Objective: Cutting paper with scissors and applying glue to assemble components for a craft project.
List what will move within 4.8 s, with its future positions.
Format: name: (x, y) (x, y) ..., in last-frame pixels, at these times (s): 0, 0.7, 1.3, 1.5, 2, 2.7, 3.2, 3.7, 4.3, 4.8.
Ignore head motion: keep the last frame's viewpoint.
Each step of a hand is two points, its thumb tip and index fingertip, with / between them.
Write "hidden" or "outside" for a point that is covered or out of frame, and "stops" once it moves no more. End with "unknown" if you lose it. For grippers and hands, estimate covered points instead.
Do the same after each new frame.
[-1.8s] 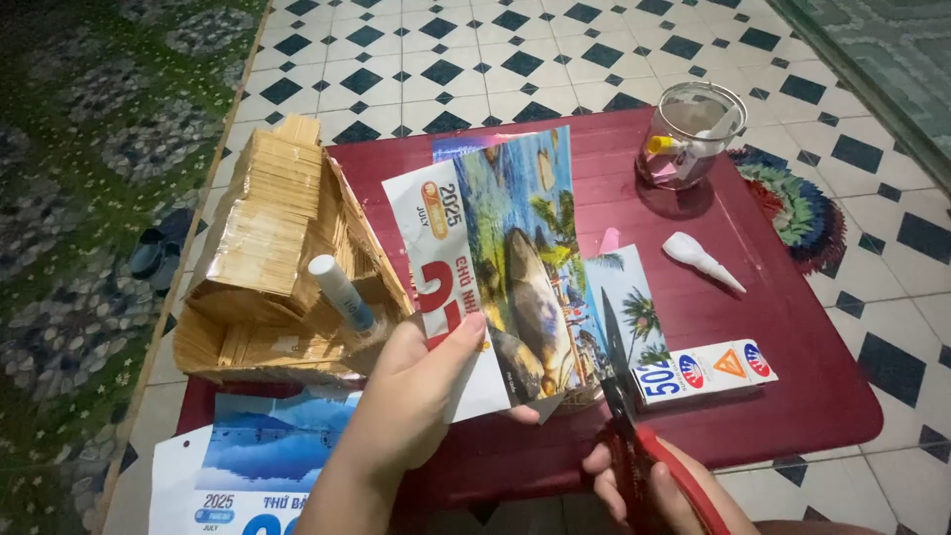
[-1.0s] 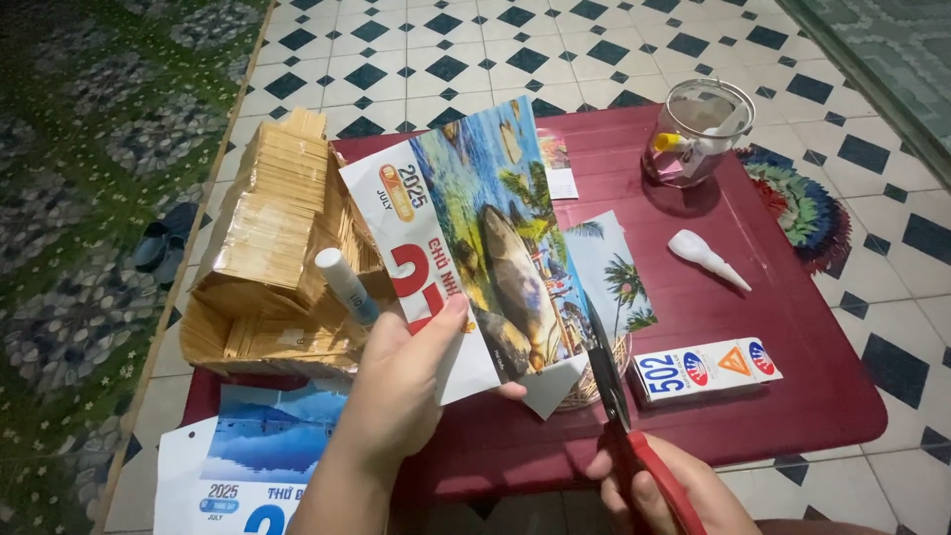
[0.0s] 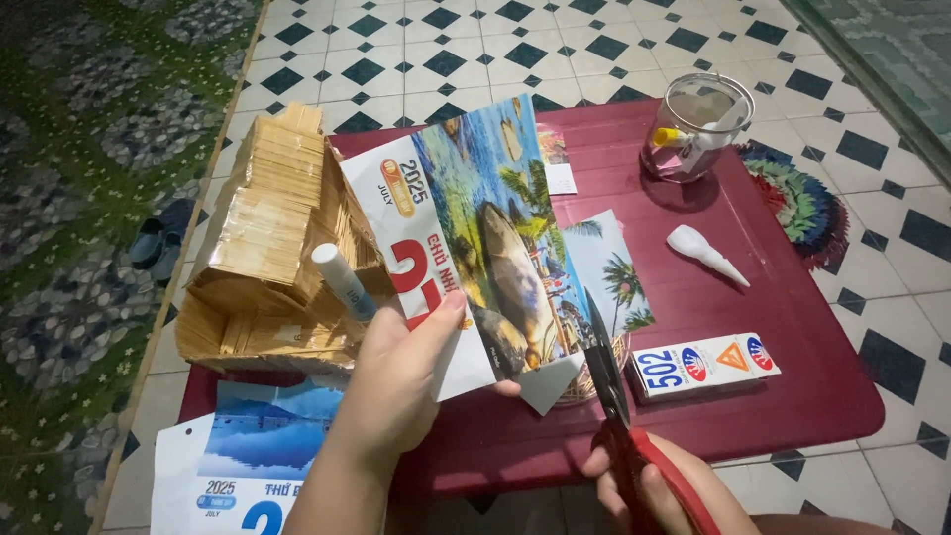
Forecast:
red-handled scissors: (614, 410) (614, 411) (610, 412) (670, 395) (808, 334) (819, 325) (663, 422) (654, 408) (655, 420) (627, 428)
calendar page 27 with beach picture: (470, 250) (475, 251) (470, 249) (440, 214) (641, 411) (587, 358) (534, 322) (539, 329) (532, 324) (523, 318)
left hand: (463, 293)/(479, 303) (470, 298)/(488, 305) (465, 292)/(488, 294) (442, 297)/(459, 308) (628, 444)/(652, 426) (550, 359)/(545, 336) (503, 322)/(527, 332) (512, 333)/(521, 310) (502, 329)/(508, 308) (492, 323)/(497, 299)
right hand: (637, 455)/(585, 472) (640, 454)/(579, 471) (642, 452)/(578, 470) (716, 414)/(622, 437) (780, 371)/(687, 340) (822, 372)/(732, 349) (676, 477)/(627, 485) (658, 458)/(610, 460) (669, 462)/(608, 481) (630, 465)/(585, 474)

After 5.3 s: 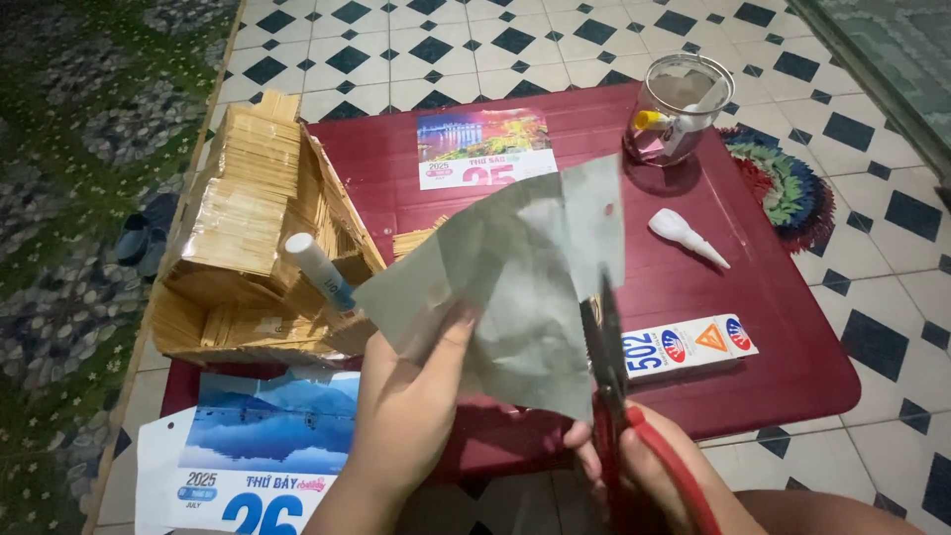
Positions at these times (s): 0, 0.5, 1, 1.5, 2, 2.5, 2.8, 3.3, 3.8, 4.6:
red-handled scissors: (615, 398) (751, 291) (753, 284) (767, 281) (779, 278) (768, 271) (762, 272) (801, 294) (795, 311) (633, 404)
calendar page 27 with beach picture: (498, 294) (552, 357) (567, 383) (572, 394) (580, 400) (576, 396) (546, 380) (514, 356) (501, 317) (510, 326)
left hand: (468, 305)/(481, 280) (512, 353)/(496, 313) (524, 341)/(540, 337) (519, 325)/(537, 350) (526, 331)/(550, 315) (519, 328)/(542, 325) (482, 326)/(495, 317) (451, 302)/(470, 294) (429, 282)/(446, 270) (436, 280)/(459, 264)
right hand: (624, 425)/(565, 442) (733, 343)/(673, 313) (660, 334)/(722, 361) (684, 321)/(706, 342) (689, 311)/(696, 311) (673, 309)/(698, 309) (686, 304)/(691, 310) (772, 334)/(720, 331) (818, 320)/(705, 349) (642, 428)/(611, 473)

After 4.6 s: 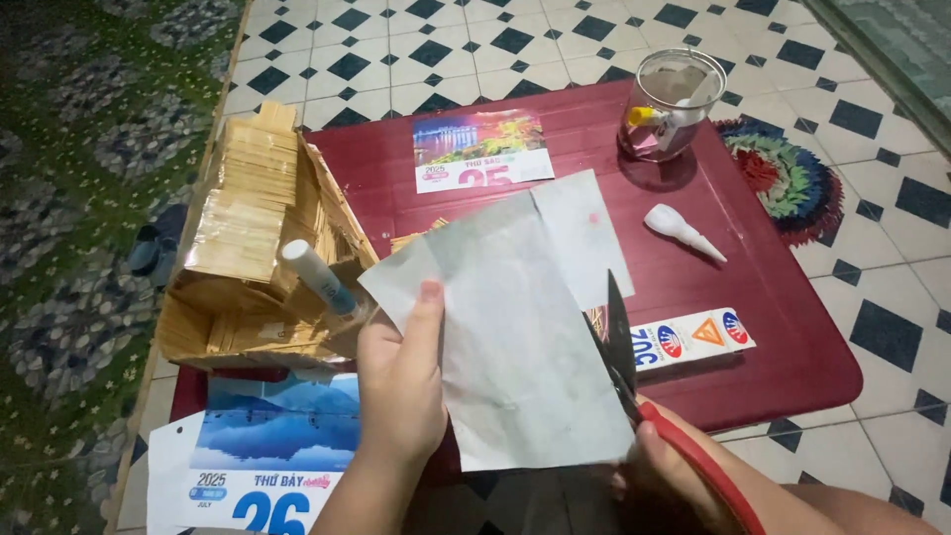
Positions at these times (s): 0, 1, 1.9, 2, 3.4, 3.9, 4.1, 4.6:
red-handled scissors: (632, 401) (751, 307) (807, 198) (786, 235) (763, 254) stops
calendar page 27 with beach picture: (502, 327) (494, 328) (566, 478) (578, 477) (580, 386) (598, 392) stops
left hand: (427, 283)/(451, 267) (419, 285)/(443, 283) (557, 440)/(557, 459) (559, 436)/(571, 450) (523, 333)/(512, 378) (536, 348)/(544, 327) (544, 348)/(556, 343) (540, 350)/(552, 342)
right hand: (641, 426)/(612, 471) (754, 312)/(703, 353) (795, 241)/(821, 233) (793, 249)/(808, 245) (664, 297)/(647, 300) (662, 278)/(694, 348) (667, 276)/(683, 343) (676, 268)/(633, 289)

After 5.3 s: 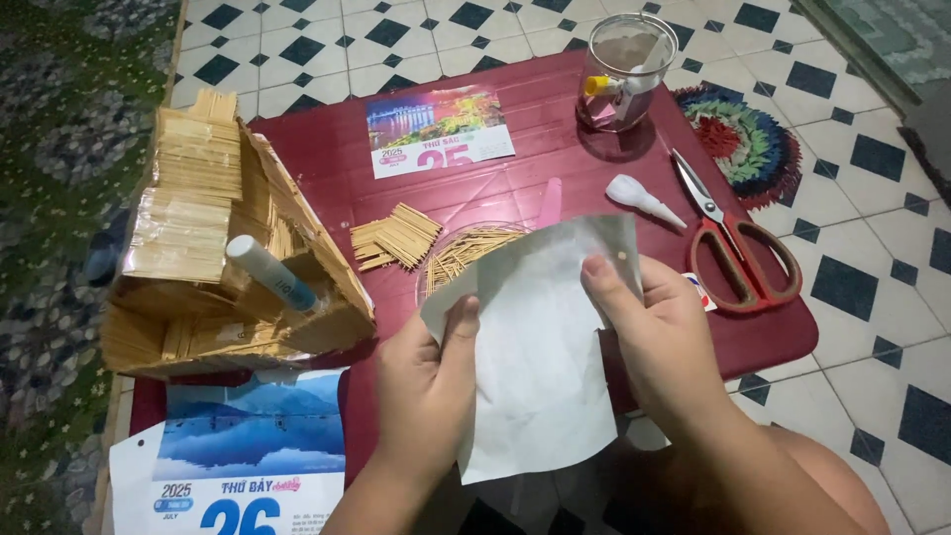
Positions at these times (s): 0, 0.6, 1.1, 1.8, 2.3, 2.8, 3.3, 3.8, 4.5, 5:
red-handled scissors: (718, 221) (718, 221) (718, 221) (718, 221) (718, 221) (718, 221) (718, 221) (712, 218) (741, 299) (704, 316)
calendar page 27 with beach picture: (532, 349) (512, 348) (582, 476) hidden hidden hidden (516, 330) (459, 285) (476, 292) (515, 296)
small paper scrap with palm tree print: hidden (646, 222) (640, 221) (536, 272) (488, 334) (489, 325) stops
left hand: (469, 308)/(457, 360) (442, 296)/(463, 302) (584, 448)/(540, 465) unknown
right hand: (592, 261)/(586, 297) (629, 219)/(600, 260) (625, 253)/(643, 196) (541, 288)/(521, 235) (484, 315)/(470, 327) (493, 282)/(474, 286) (650, 182)/(625, 204) (701, 238)/(726, 216) (747, 351)/(713, 337) (645, 357)/(637, 342)

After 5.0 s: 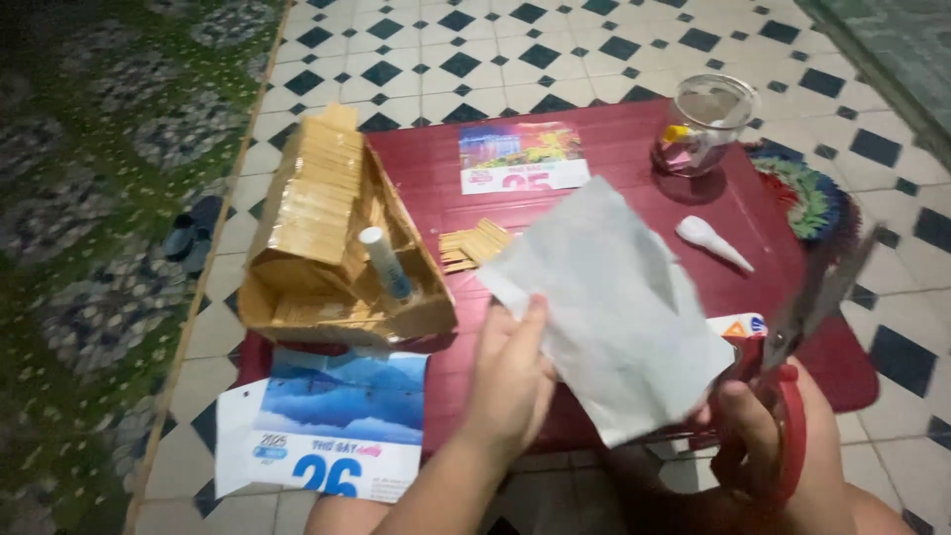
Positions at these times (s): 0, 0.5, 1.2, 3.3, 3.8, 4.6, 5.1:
red-handled scissors: (777, 354) (828, 361) (806, 349) (558, 411) (446, 385) (644, 330) (853, 231)
calendar page 27 with beach picture: (606, 309) (724, 285) (661, 302) (467, 448) (379, 412) (333, 416) (333, 416)
calendar page 26 with blue mountain picture: (339, 424) (339, 424) (346, 411) hidden hidden (524, 394) (677, 311)
left hand: (541, 297)/(544, 285) (587, 426)/(578, 371) (313, 454)/(249, 490) unknown
right hand: (723, 381)/(710, 369) (796, 358)/(771, 351) (745, 354)/(753, 327) (501, 463)/(505, 405) (437, 392)/(463, 406) (663, 373)/(588, 377) (762, 265)/(758, 229)

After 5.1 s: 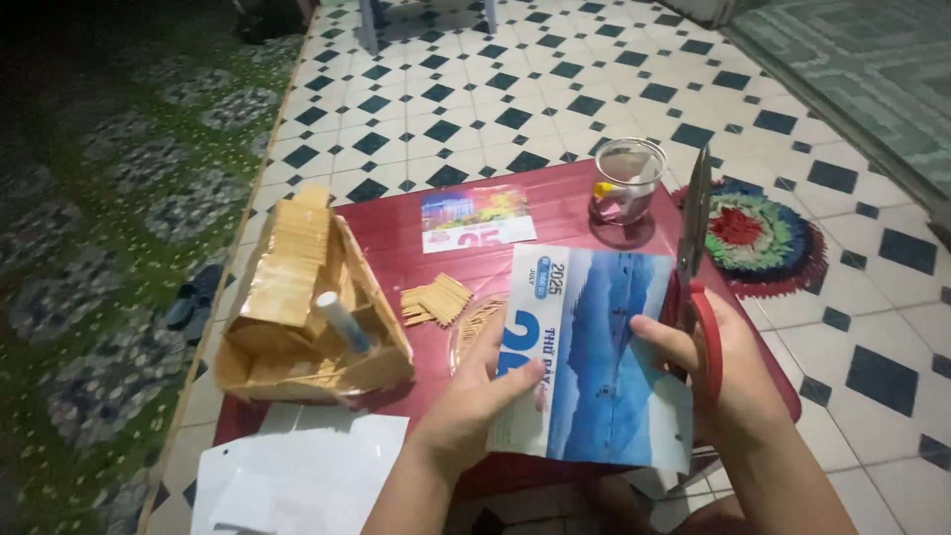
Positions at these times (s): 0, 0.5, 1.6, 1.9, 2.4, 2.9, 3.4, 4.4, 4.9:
red-handled scissors: (688, 282) (709, 310) (593, 400) (595, 397) stops
calendar page 26 with blue mountain picture: (587, 357) (507, 281) (481, 254) stops
left hand: (543, 358)/(545, 306) (484, 331)/(499, 304) (464, 322)/(465, 282) stops
right hand: (624, 315)/(641, 280) (698, 326)/(648, 334) (577, 424)/(565, 447) (583, 425)/(576, 437) (584, 424)/(576, 434) (581, 424)/(582, 438) (578, 418)/(580, 434) (582, 421)/(569, 437) (586, 416)/(570, 430)

